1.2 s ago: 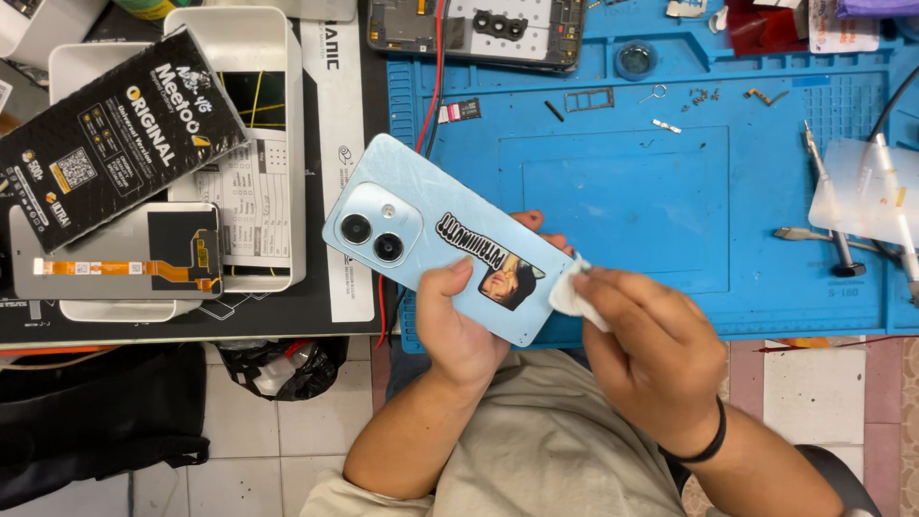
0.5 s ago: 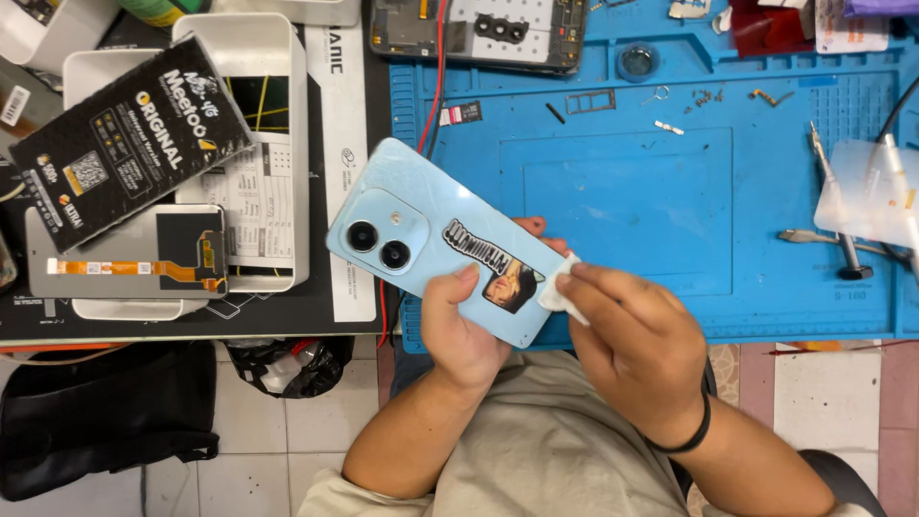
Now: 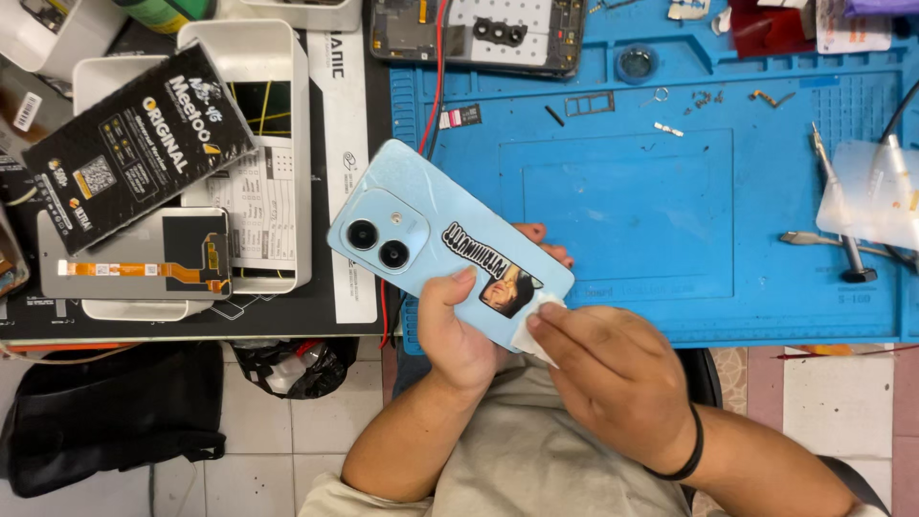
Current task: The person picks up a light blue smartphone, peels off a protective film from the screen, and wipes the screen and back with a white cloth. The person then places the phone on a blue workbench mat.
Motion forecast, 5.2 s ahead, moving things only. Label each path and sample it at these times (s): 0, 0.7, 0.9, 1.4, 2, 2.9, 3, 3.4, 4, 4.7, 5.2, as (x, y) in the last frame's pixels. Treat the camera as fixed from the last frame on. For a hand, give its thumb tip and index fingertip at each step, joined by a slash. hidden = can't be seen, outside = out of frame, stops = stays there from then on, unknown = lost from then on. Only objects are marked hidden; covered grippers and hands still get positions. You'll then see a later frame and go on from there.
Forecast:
light blue smartphone: (451, 246) (451, 244) (447, 243) (450, 236) (451, 240) (457, 237) (449, 230) (449, 227) (460, 241) (451, 237) (374, 247)
white cloth: (534, 330) (504, 353) (525, 353) (506, 353) (507, 352) (504, 358) (493, 352) (482, 337) (518, 357) (537, 271) (805, 178)
left hand: (461, 272)/(523, 220) (456, 271)/(520, 233) (456, 271)/(516, 230) (456, 267)/(520, 228) (458, 270)/(522, 233) (465, 260)/(531, 231) (433, 231)/(522, 230) (357, 246)/(521, 229) (365, 252)/(524, 222) (366, 262)/(475, 194) (278, 292)/(401, 195)
right hand: (561, 328)/(544, 296) (537, 369)/(513, 344) (552, 367)/(529, 344) (535, 367)/(507, 345) (544, 368)/(513, 342) (530, 363)/(506, 344) (530, 363)/(503, 342) (518, 357)/(489, 326) (543, 372)/(514, 343) (560, 293)/(542, 251) (804, 196)/(806, 169)

